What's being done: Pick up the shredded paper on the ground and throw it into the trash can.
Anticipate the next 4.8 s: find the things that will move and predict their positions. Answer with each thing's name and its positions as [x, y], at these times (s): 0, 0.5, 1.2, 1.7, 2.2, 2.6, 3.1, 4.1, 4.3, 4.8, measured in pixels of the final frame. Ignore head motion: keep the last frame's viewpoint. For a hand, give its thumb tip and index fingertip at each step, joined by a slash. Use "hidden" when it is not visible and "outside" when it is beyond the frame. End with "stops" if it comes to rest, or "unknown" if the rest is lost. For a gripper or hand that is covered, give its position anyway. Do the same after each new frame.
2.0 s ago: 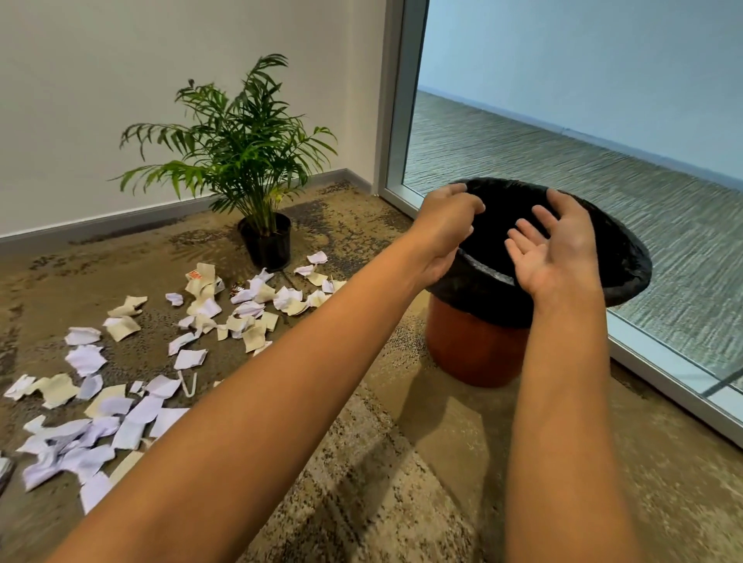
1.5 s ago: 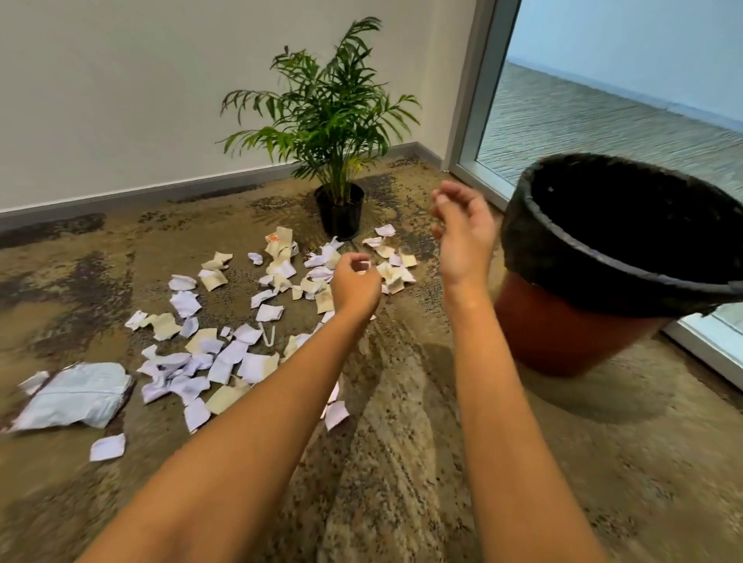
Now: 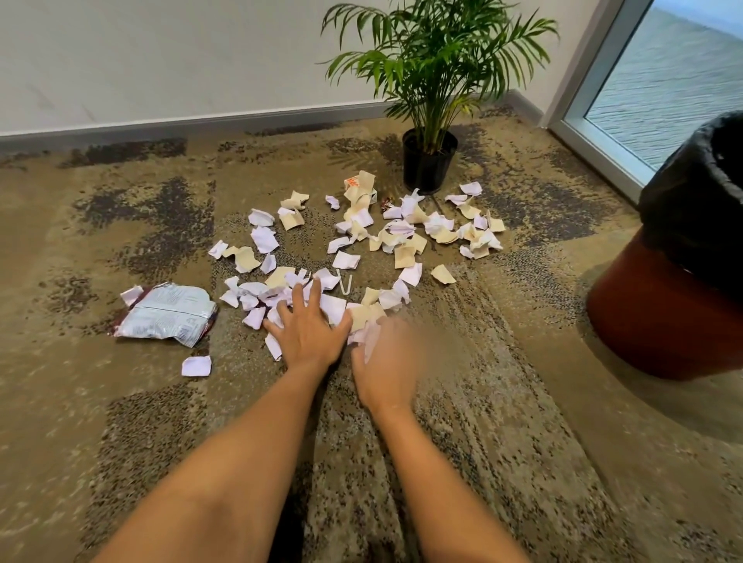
handful of paper scraps: [304, 304] [316, 305] [319, 283] [436, 215] [607, 176] outside outside hidden hidden hidden
handful of paper scraps: [371, 334] [385, 323] [435, 322] [524, 233] outside outside hidden hidden hidden hidden
left hand: [350, 309]/[315, 280] [338, 309]/[311, 293] [307, 293]/[299, 278] [430, 228]/[432, 222] [561, 189]/[574, 178] outside outside [439, 262]/[415, 241] [426, 258]/[402, 228] [422, 256]/[402, 231]
right hand: [361, 343]/[383, 324] [387, 331]/[400, 313] [437, 319]/[425, 319] [531, 205]/[520, 201] outside outside outside [522, 229]/[520, 217] [492, 245]/[490, 234] [462, 200]/[457, 191]

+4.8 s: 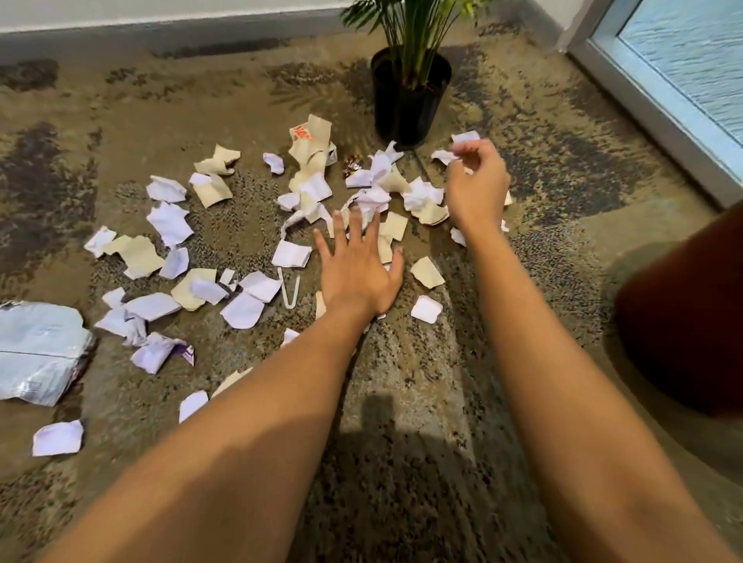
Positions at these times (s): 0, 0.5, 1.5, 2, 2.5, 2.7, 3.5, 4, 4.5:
handful of beige and white paper scraps: [462, 157] [454, 161] [491, 232] [543, 171] [566, 163] [570, 170] outside outside hidden
handful of white paper scraps: hidden hidden [515, 293] [515, 293] [522, 274] [535, 275] [558, 216] outside outside
left hand: [399, 245]/[371, 207] [400, 241]/[369, 209] [390, 246]/[393, 233] [496, 270]/[471, 221] [518, 285]/[512, 248] [506, 285]/[522, 264] [554, 212]/[549, 213] outside outside
right hand: [458, 164]/[451, 150] [423, 162]/[453, 139] [477, 238]/[483, 232] [527, 146]/[541, 145] [555, 135]/[561, 135] [562, 142]/[567, 140] outside outside outside

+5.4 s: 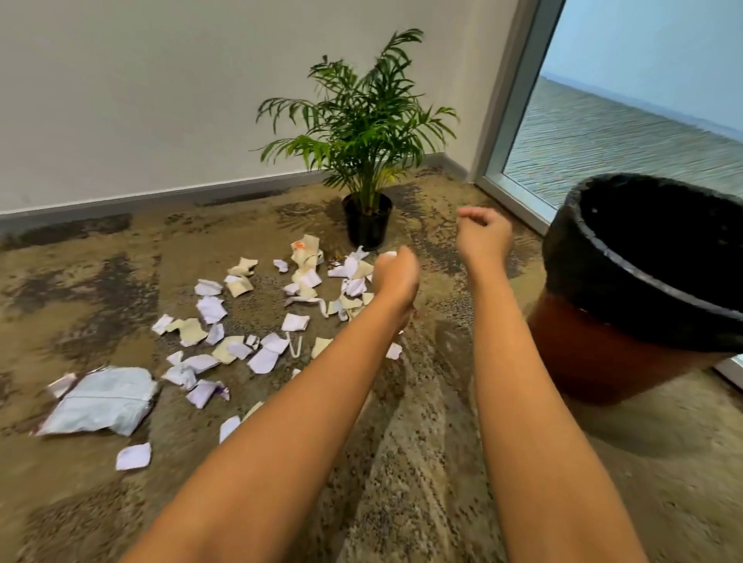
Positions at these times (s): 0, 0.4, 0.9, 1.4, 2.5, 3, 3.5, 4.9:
handful of beige and white paper scraps: [320, 348] [310, 370] [318, 358] [306, 339] [298, 323] [313, 319] [311, 309] [663, 170]
handful of paper scraps: hidden [374, 330] [352, 329] [345, 333] [339, 342] [355, 358] [354, 372] [649, 265]
left hand: [404, 255]/[405, 266] [352, 346]/[308, 338] [345, 363]/[313, 335] [330, 344]/[311, 326] [304, 323]/[301, 327] [317, 322]/[320, 324] [316, 314]/[316, 313] [628, 188]/[636, 187]
right hand: [460, 222]/[452, 210] [377, 328]/[396, 321] [330, 332]/[363, 318] [338, 335]/[363, 318] [334, 343]/[347, 326] [355, 355]/[363, 335] [358, 379]/[359, 365] [669, 222]/[680, 217]

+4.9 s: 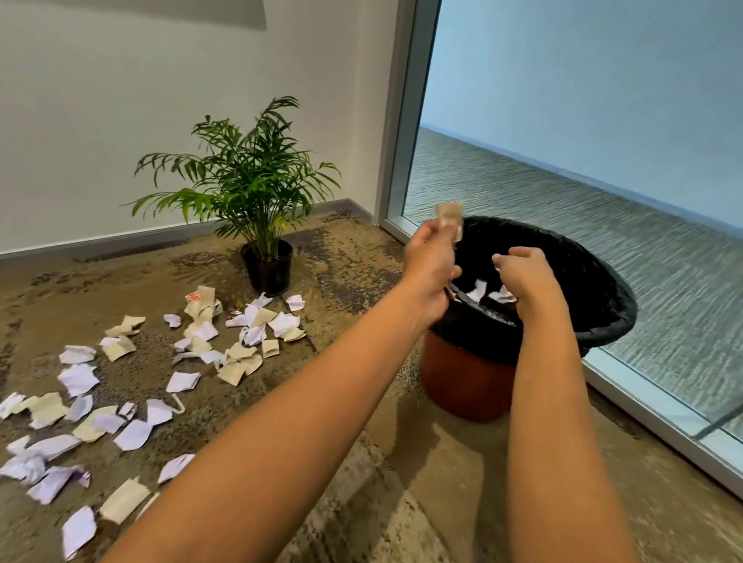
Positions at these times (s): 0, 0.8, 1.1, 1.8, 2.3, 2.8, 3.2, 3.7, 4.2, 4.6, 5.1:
handful of paper scraps: [128, 497] [128, 497] [128, 497] [128, 497] [59, 529] [48, 510] [54, 505] [59, 500] [66, 499] [76, 486] [110, 454]
left hand: [455, 230]/[460, 229] [450, 244]/[460, 234] [353, 266]/[364, 246] [85, 432]/[57, 430] outside outside outside outside outside outside outside
right hand: [498, 256]/[509, 251] [511, 247]/[531, 257] [429, 214]/[428, 214] [173, 426]/[214, 399] [27, 559]/[129, 448] [56, 509]/[116, 439] [61, 505]/[122, 441] [64, 503]/[125, 443] [84, 495]/[110, 468] [98, 491]/[102, 482] [158, 445]/[147, 450]

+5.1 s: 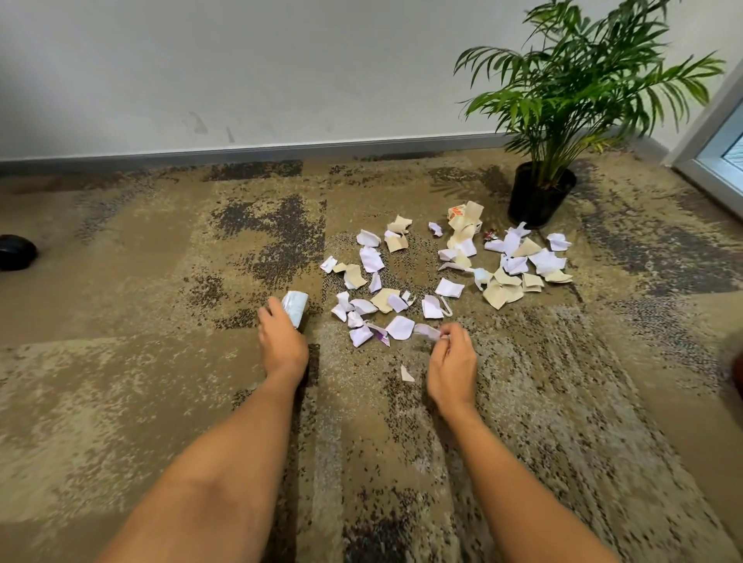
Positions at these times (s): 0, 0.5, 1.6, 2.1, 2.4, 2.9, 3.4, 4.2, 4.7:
silver snack wrapper: [294, 308] [345, 279] [358, 311] [388, 337] [388, 334] [352, 315] [350, 338] [369, 354] [360, 344]
handful of paper scraps: [432, 333] [386, 327] [457, 335] [426, 383] [430, 368] [461, 380] [423, 382] [402, 371] [421, 380]
small purple candy wrapper: hidden hidden [395, 360] [395, 360] [395, 360] [395, 360] [395, 360] [402, 369] [406, 375]
left hand: [291, 338]/[280, 305] [341, 303]/[340, 276] [368, 317]/[344, 302] [400, 346]/[371, 329] [372, 353]/[368, 325] [349, 340]/[341, 316] [347, 359]/[336, 332] [365, 378]/[346, 349] [347, 365]/[340, 344]
right hand: [442, 338]/[435, 338] [353, 337]/[388, 313] [448, 341]/[440, 337] [413, 387]/[434, 363] [438, 378]/[433, 371] [448, 352]/[452, 381] [397, 375]/[408, 357] [394, 362]/[390, 361] [417, 371]/[416, 362]

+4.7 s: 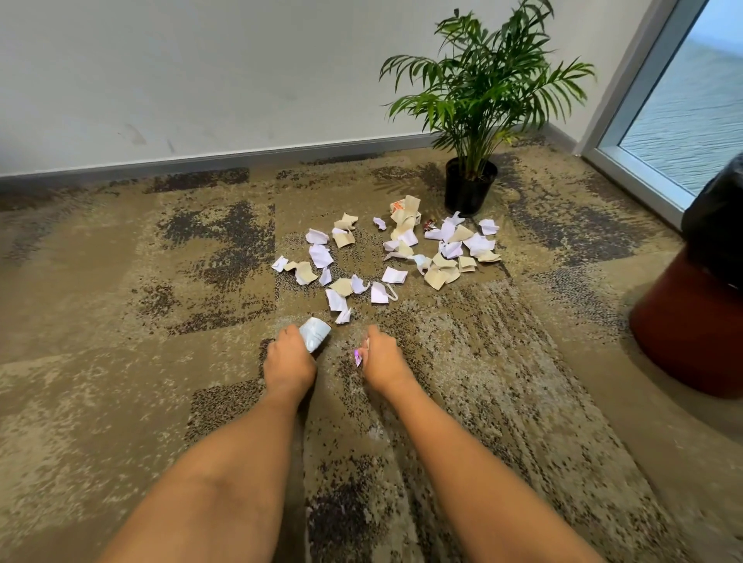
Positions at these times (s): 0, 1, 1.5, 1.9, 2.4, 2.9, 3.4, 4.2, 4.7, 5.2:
silver snack wrapper: [313, 333] [330, 267] [375, 235] [378, 239] [436, 217] outside outside hidden hidden hidden
handful of paper scraps: [363, 353] [371, 368] [418, 363] [391, 382] [524, 289] outside outside hidden hidden hidden
small purple candy wrapper: [358, 356] [374, 365] [383, 371] hidden hidden hidden hidden hidden hidden hidden
single white paper scrap: hidden hidden hidden hidden hidden outside outside [623, 449] [616, 448] outside
left hand: [303, 354]/[295, 336] [354, 275]/[346, 284] [402, 245]/[394, 252] [406, 250]/[399, 255] [470, 224]/[468, 232] outside outside [674, 345]/[668, 336] [597, 447]/[608, 439] outside
right hand: [368, 351]/[366, 344] [380, 356]/[376, 355] [404, 355]/[402, 355] [393, 370]/[387, 366] [529, 263]/[520, 268] outside outside outside outside outside

